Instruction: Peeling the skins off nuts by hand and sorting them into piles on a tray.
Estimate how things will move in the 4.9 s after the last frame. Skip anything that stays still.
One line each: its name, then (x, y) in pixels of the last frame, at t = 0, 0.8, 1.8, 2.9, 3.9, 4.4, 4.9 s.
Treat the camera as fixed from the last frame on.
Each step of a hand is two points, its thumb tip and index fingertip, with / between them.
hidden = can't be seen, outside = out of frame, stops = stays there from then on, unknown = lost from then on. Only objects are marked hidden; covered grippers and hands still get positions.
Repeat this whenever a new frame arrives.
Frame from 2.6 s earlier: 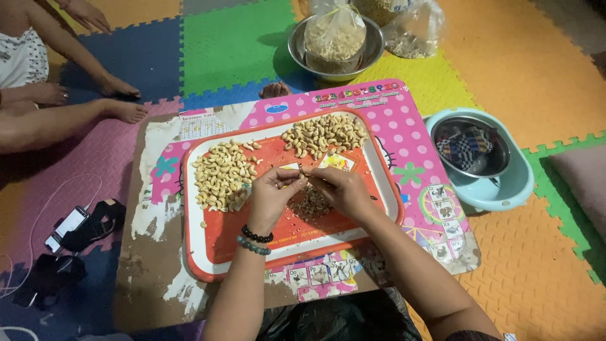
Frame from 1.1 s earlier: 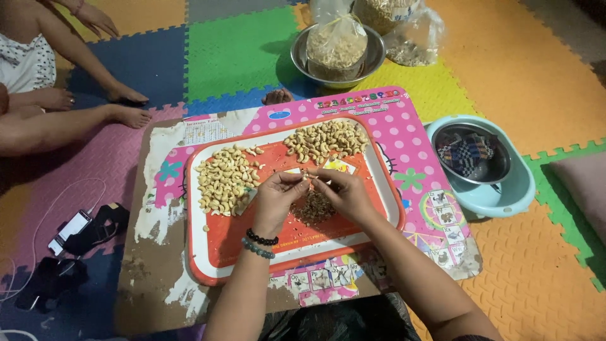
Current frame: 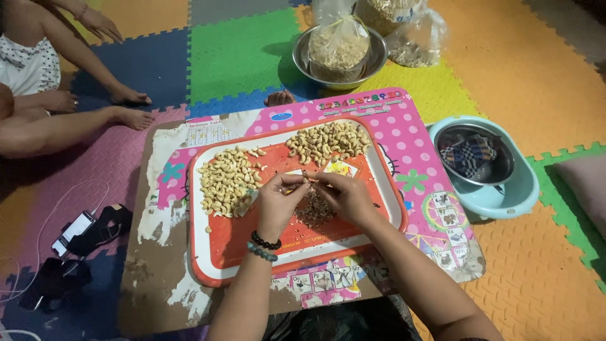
right hand: (317, 186)/(313, 176) (315, 182)/(314, 175) (313, 183)/(312, 175) (315, 183)/(313, 171) (316, 181)/(313, 172) (314, 179)/(312, 169) (322, 174)/(320, 167)

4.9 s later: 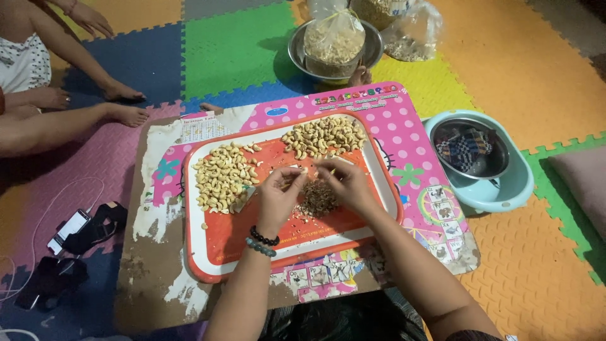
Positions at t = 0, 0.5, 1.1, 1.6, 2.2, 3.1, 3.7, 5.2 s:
cashew nut: hidden (335, 161) (317, 170) (314, 175) (304, 173) stops
left hand: (304, 174)/(300, 171) (289, 175)/(286, 166) (320, 181)/(311, 163) (318, 179)/(321, 179) (304, 177)/(303, 171) stops
right hand: (320, 169)/(319, 162) (342, 162)/(339, 135) (318, 172)/(328, 141) (314, 175)/(325, 146) (319, 174)/(313, 157) (319, 180)/(313, 170) (315, 178)/(312, 171) (315, 176)/(314, 170)

